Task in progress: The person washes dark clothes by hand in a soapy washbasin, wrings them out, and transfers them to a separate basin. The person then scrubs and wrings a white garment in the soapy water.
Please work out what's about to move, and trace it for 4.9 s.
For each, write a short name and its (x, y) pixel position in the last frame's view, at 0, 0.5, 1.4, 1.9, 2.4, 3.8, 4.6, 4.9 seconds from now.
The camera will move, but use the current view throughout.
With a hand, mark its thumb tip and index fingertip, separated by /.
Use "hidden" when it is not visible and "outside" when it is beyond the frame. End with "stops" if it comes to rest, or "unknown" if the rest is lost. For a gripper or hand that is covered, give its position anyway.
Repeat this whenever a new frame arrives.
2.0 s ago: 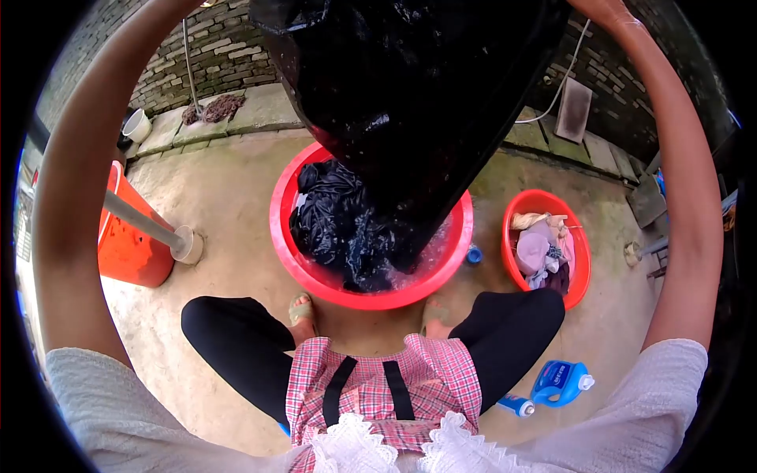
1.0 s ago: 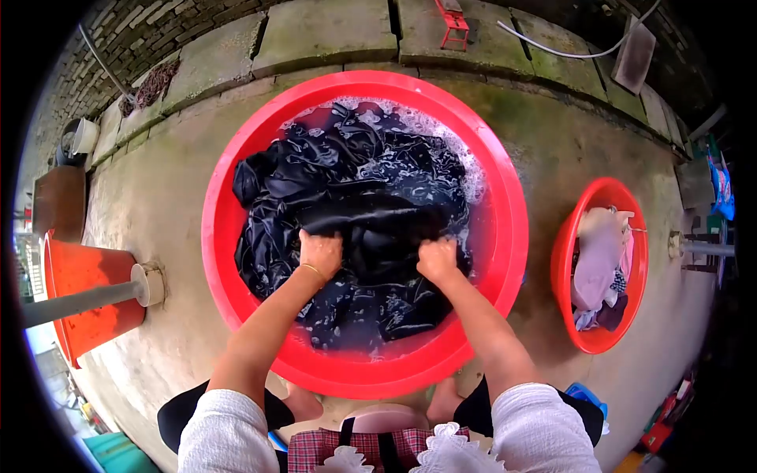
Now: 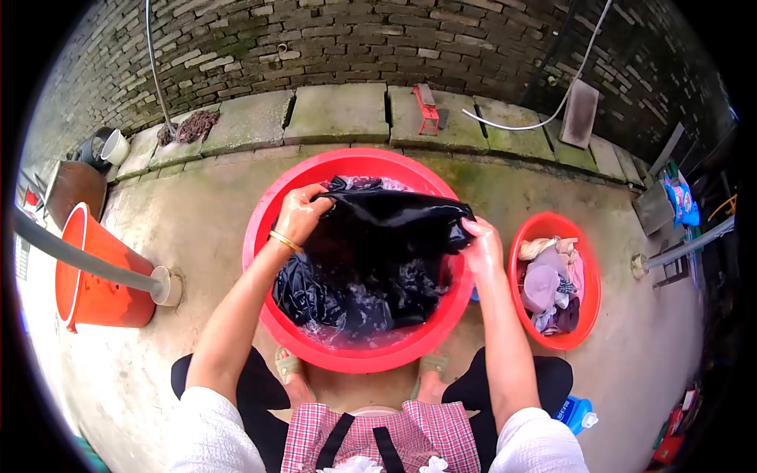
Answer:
black trousers: (384, 236) (379, 302) (392, 126) (366, 281) (358, 321) (387, 269) (374, 265) (362, 261)
left hand: (330, 201)/(332, 200) (395, 377)/(392, 347) (397, 260)/(413, 256) (316, 330)/(339, 335) (371, 303)/(371, 289) (382, 273)/(362, 247) (367, 281)/(350, 239) (383, 327)/(326, 256)
right hand: (464, 220)/(457, 208) (384, 316)/(389, 312) unknown

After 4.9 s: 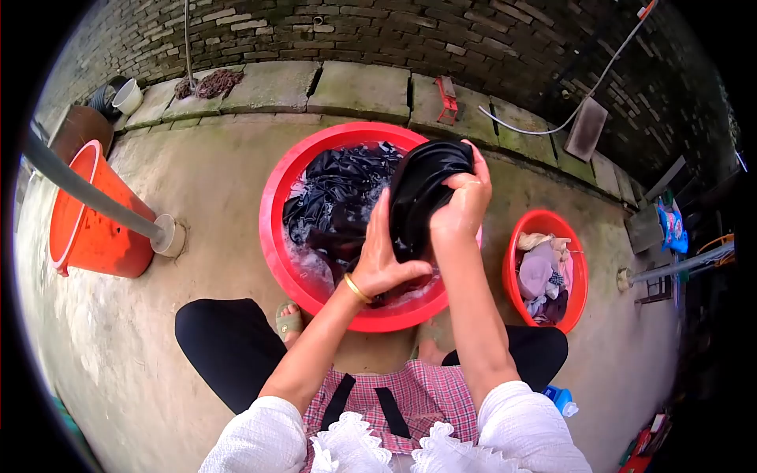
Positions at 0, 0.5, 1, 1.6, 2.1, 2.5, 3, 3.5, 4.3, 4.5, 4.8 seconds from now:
black trousers: (420, 199) (376, 233) (394, 248) (389, 265) (340, 215) (352, 258) (385, 287) (387, 194) (386, 209) (390, 215) (401, 232)
left hand: (429, 260)/(386, 191) (375, 239)/(381, 229) (406, 241)/(408, 239) (422, 277)/(389, 254) (382, 255)/(364, 225) (333, 290)/(374, 293) (338, 270)/(364, 257) (375, 215)/(391, 207) (389, 193)/(416, 197) (380, 191)/(404, 189) (366, 208)/(387, 194)
right hand: (444, 177)/(464, 140) (397, 187)/(405, 154) (379, 202)/(384, 207) (397, 260)/(400, 230) (378, 268)/(367, 248) (370, 306)/(378, 280) (440, 341)/(462, 325) (398, 251)/(377, 259) (385, 267)/(369, 273) (404, 262)/(381, 256) (408, 247)/(391, 237)

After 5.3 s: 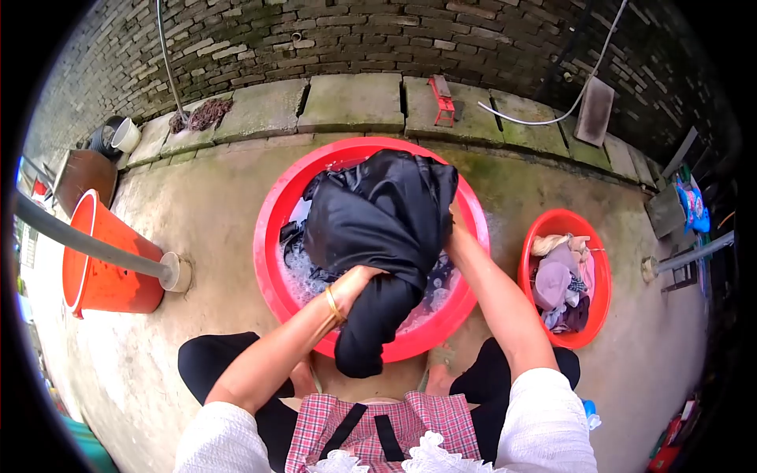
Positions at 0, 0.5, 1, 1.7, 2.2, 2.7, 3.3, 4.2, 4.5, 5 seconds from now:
black trousers: (381, 236) (388, 267) (366, 296) (368, 248) (395, 275) (394, 270) (406, 269) (387, 219) (388, 211) (354, 247)
left hand: (387, 275)/(399, 270) (372, 284)/(379, 282) (388, 268)/(395, 272) (314, 230)/(360, 226) (391, 256)/(400, 261) (401, 259)/(398, 237) (413, 269)/(411, 235) (344, 233)/(379, 229) (313, 191)/(340, 177) (329, 235)/(344, 194)
right hand: (424, 186)/(413, 184) (442, 217)/(451, 212) (365, 228)/(401, 205) (433, 190)/(392, 184) (404, 195)/(402, 194) (430, 185)/(409, 186) (419, 203)/(425, 189) (411, 244)/(456, 199) (424, 217)/(456, 182) (371, 243)/(357, 241)

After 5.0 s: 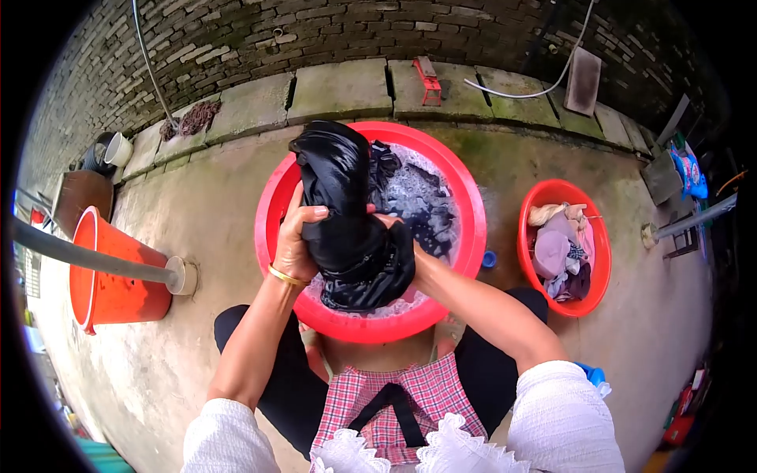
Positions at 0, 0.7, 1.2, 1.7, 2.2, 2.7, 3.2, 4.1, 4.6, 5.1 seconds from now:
black trousers: (349, 225) (380, 262) (343, 264) (372, 278) (373, 287) (375, 257) (375, 268) (346, 221) (569, 206) (568, 245)
left hand: (324, 213)/(335, 175) (350, 254)/(368, 221) (297, 235)/(326, 228) (337, 225)/(379, 235) (400, 277)/(385, 265) (348, 265)/(395, 264) (405, 264)/(397, 239) (341, 215)/(354, 208) (310, 289)/(307, 271) (328, 312)/(322, 291)
right hand: (365, 220)/(352, 220) (353, 260)/(329, 268) (406, 179)/(375, 193) (388, 157)/(385, 160) (379, 210)/(396, 205) (445, 161)/(379, 134) (375, 189)/(379, 166) (378, 237)/(389, 193) (586, 211)/(595, 190) (505, 216)/(501, 199)

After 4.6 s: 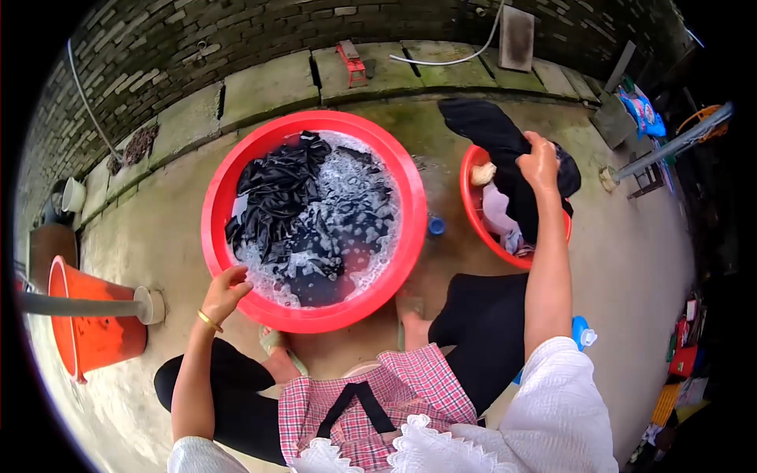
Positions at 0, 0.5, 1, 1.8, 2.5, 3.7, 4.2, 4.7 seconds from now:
black trousers: (515, 160) (518, 197) stops
small white garment: hidden hidden hidden hidden hidden (286, 247) (299, 266) (329, 290)
dark navy garment: (296, 207) (296, 207) (296, 207) (288, 191) (277, 197) (262, 183) (255, 182) (220, 285)
left hand: (249, 285)/(245, 269) (271, 305)/(262, 286) (286, 289)/(279, 280) (312, 267)/(315, 260) (321, 275)/(313, 261) (279, 252)/(283, 251) (314, 286)/(317, 292) (301, 284)/(304, 289)
right hand: (520, 155)/(527, 132) (421, 174)/(415, 157) (373, 224)/(365, 217) (355, 228)/(356, 220) (320, 303)/(313, 294) (313, 274)/(308, 269) (355, 232)/(355, 228) (344, 278)/(347, 276)

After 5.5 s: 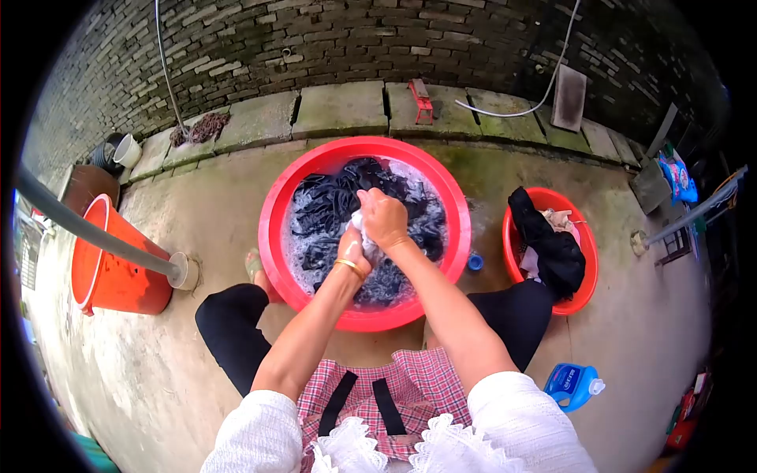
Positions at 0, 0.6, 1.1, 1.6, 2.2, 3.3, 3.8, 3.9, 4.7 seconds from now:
small white garment: (364, 234) (362, 193) (374, 170) (399, 209) (363, 206) (352, 190) (373, 191) (371, 182) (341, 195)
left hand: (358, 214)/(369, 212) (341, 163)/(353, 167) (321, 166)/(317, 170) (371, 193)/(376, 182) (353, 183)/(353, 178) (347, 186)/(356, 180) (322, 175)/(328, 173) (320, 166)/(331, 158) (323, 155)/(349, 144)
right hand: (359, 194)/(369, 203) (384, 183)/(383, 192) (439, 151)/(438, 149) (391, 176)/(389, 172) (369, 225)/(364, 210) (372, 196)/(373, 188) (426, 159)/(416, 158) (425, 157)/(416, 157) (356, 204)/(373, 199)

